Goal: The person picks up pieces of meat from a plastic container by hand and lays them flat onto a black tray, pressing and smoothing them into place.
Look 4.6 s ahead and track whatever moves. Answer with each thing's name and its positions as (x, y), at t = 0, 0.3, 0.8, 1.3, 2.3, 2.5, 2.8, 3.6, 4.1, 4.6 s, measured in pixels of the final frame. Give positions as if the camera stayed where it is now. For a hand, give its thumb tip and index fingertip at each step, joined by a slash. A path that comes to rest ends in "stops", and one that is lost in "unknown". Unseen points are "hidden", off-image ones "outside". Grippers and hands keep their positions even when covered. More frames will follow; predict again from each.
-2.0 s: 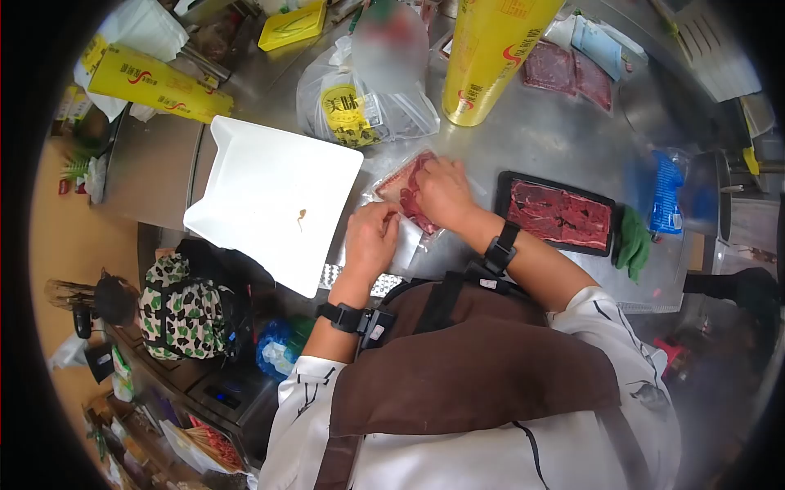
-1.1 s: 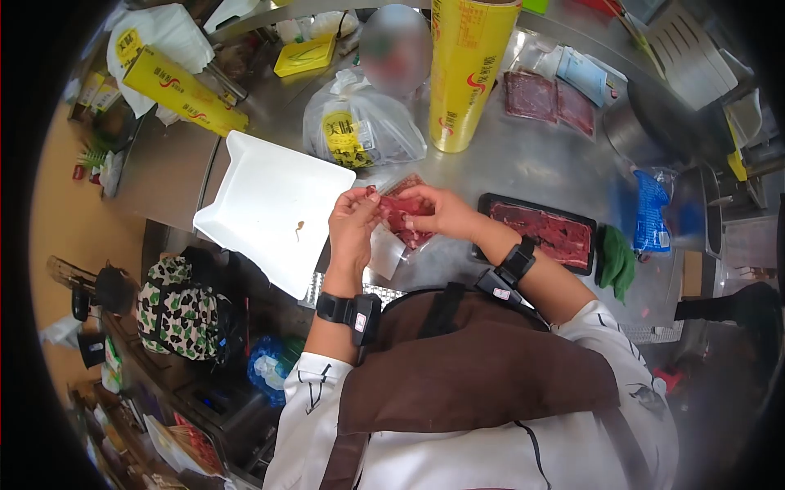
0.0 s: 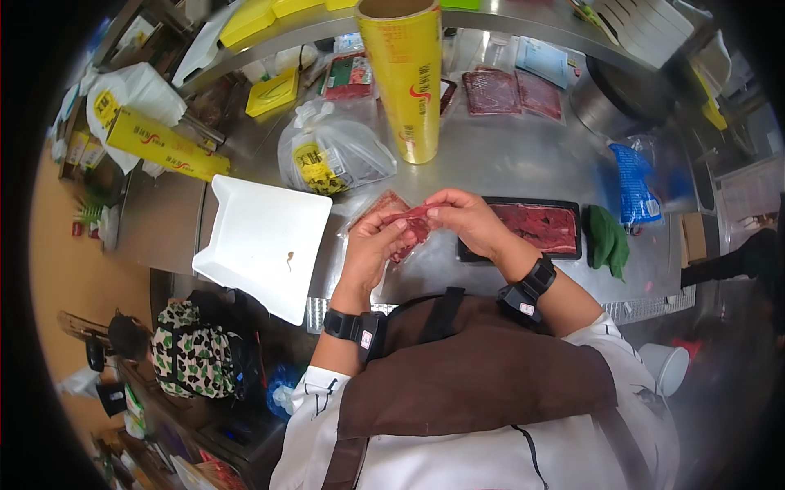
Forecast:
thin red meat slice: (412, 214) (433, 211) (460, 209) (489, 238) (497, 217) stops
left hand: (401, 223)/(403, 215) (418, 215)/(422, 208) (436, 211)/(432, 208) (472, 242)/(477, 229) (478, 223)/(482, 212) (478, 222)/(481, 210) (477, 221)/(481, 209) (480, 225)/(480, 211) (476, 228)/(489, 216) (476, 241)/(490, 217)
right hand: (429, 210)/(424, 205) (452, 214)/(446, 207) (483, 209)/(479, 204) (508, 240)/(504, 232) (521, 219)/(514, 213) (519, 217)/(514, 211) (516, 216)/(515, 207) (516, 220)/(513, 209) (521, 215)/(521, 198) (510, 214)/(511, 211)

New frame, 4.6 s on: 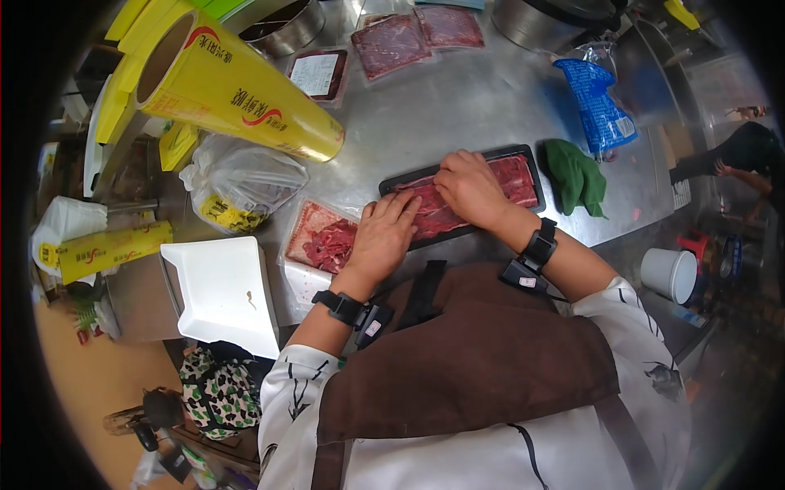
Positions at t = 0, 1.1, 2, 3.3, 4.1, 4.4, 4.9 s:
thin red meat slice: (424, 192) (433, 187) (439, 182) (433, 192) (423, 192) stops
left hand: (411, 229)/(418, 198) (425, 237)/(421, 193) (437, 229)/(438, 191) (434, 234)/(431, 193) (413, 233)/(413, 203) (416, 234)/(419, 203) (325, 258)/(319, 241)
right hand: (440, 188)/(440, 184) (462, 187)/(449, 175) (463, 194)/(449, 179) (457, 206)/(436, 192) (458, 209)/(439, 195) (450, 207)/(432, 195) (459, 195)/(450, 183)

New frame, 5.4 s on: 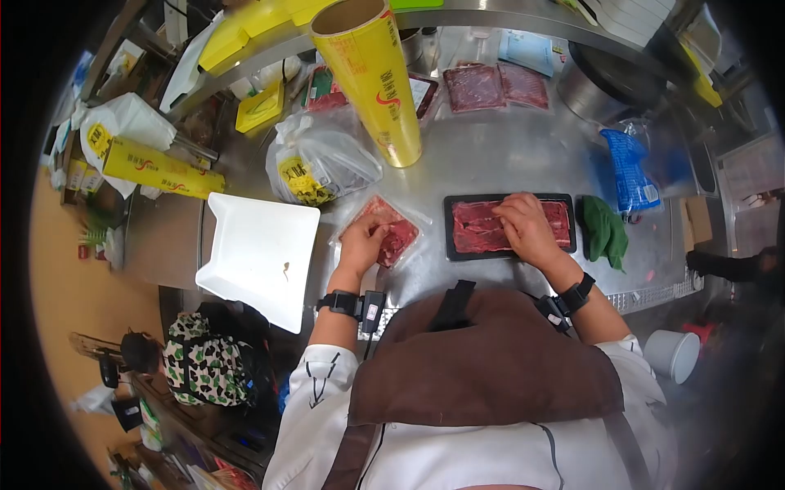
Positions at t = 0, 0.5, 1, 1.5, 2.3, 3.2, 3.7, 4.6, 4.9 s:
thin red meat slice: (381, 228) (390, 218) (412, 224) (479, 260) (483, 227) (489, 227) (496, 226) stops
left hand: (384, 229)/(385, 225) (382, 214)/(388, 213) (404, 228)/(405, 230) (459, 263)/(461, 259) (461, 226)/(460, 221) (457, 244)/(470, 229) (467, 252)/(486, 230) (489, 249)/(504, 225) (489, 248)/(504, 225)
right hand: (503, 220)/(497, 211) (399, 222)/(392, 195) (417, 220)/(420, 219) (498, 254)/(503, 250) (506, 224)/(509, 220) (512, 225)/(516, 216) stops

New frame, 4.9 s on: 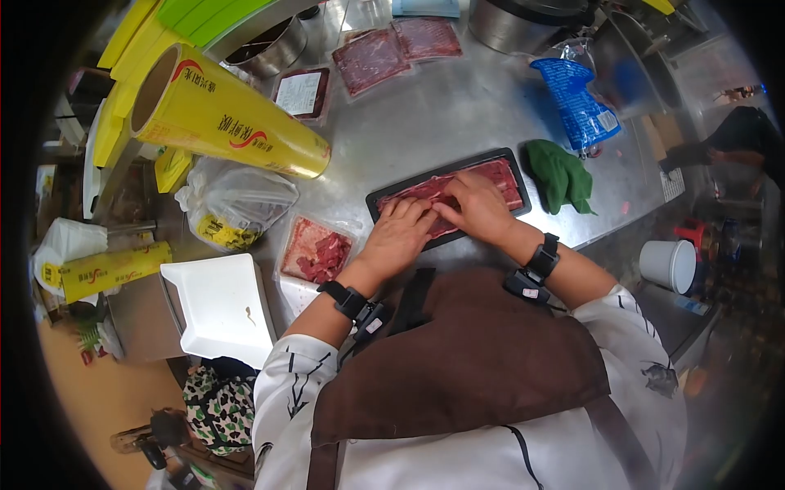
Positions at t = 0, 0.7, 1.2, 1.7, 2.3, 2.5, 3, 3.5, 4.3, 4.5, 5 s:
thin red meat slice: (435, 205) (437, 203) (439, 202) (418, 213) stops
wide red meat slice: hidden hidden hidden hidden (307, 267) (309, 264) (289, 261) (283, 264) (285, 260) (278, 261) (293, 253)
left hand: (428, 237)/(437, 209) (427, 237)/(436, 210) (428, 239)/(439, 209) (316, 265)/(311, 250) (305, 273)/(303, 268) (304, 269)/(301, 266) (282, 265)/(286, 256) (278, 274)/(269, 263) (265, 263)/(258, 256) (263, 260)/(257, 252) (272, 257)/(264, 248)
right hand: (443, 205)/(451, 197) (444, 202)/(447, 197) (451, 201)/(451, 199) (460, 195)/(458, 189) (438, 224)/(437, 218) (434, 226)/(433, 221) (317, 268)/(295, 243) (295, 255)/(289, 253) (296, 247)/(295, 248) (287, 254)/(284, 251) (304, 242)/(302, 243)

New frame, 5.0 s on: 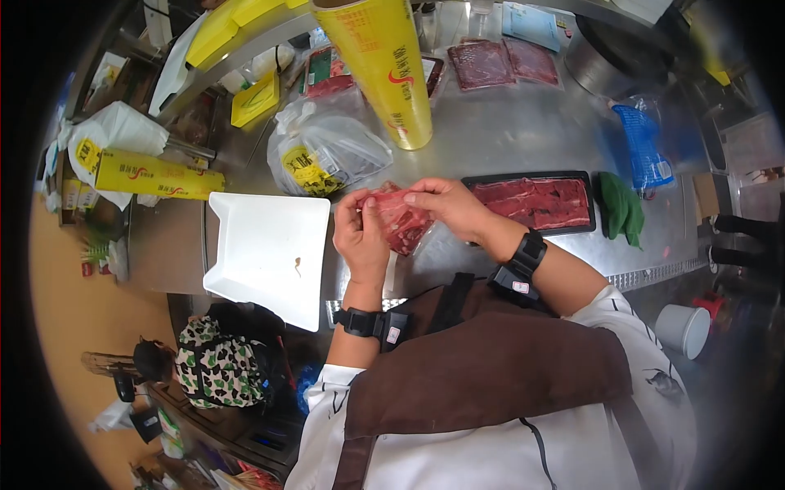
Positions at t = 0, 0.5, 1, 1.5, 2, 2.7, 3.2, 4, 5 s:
wide red meat slice: (391, 203) (432, 210) (470, 198) (512, 197) (510, 193) (505, 219) (506, 216) (505, 214) (495, 220)
left hand: (368, 201)/(363, 191) (405, 194)/(401, 182) (449, 186)/(444, 174) (488, 186)/(487, 185) (484, 188)/(484, 185) (483, 240)/(484, 235) (481, 237)/(485, 234) (488, 241)/(497, 222) (475, 233)/(484, 208)
right hand: (407, 196)/(401, 197) (447, 199)/(444, 206) (494, 174)/(498, 190) (537, 185)/(535, 195) (531, 189)/(528, 194) (524, 225)/(526, 220) (527, 233)/(529, 228) (517, 206)/(519, 199) (495, 203)/(494, 197)

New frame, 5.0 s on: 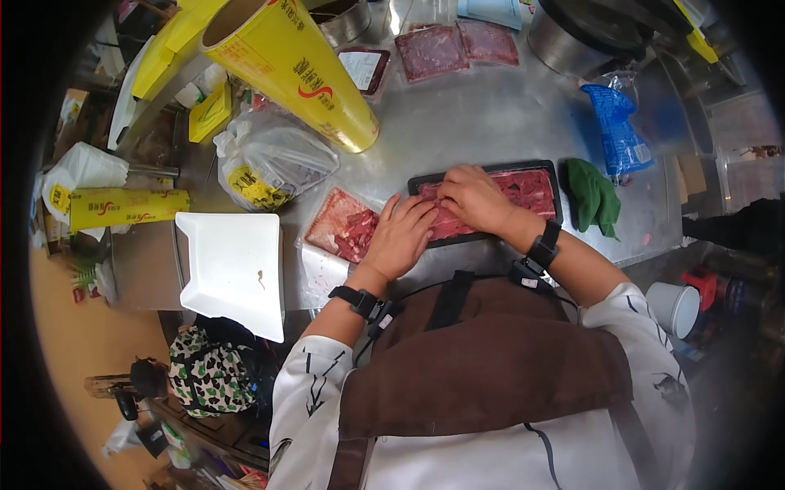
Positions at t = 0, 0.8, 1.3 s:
right hand: (445, 203)/(444, 197) (441, 206)/(439, 203) (461, 199)/(450, 192)

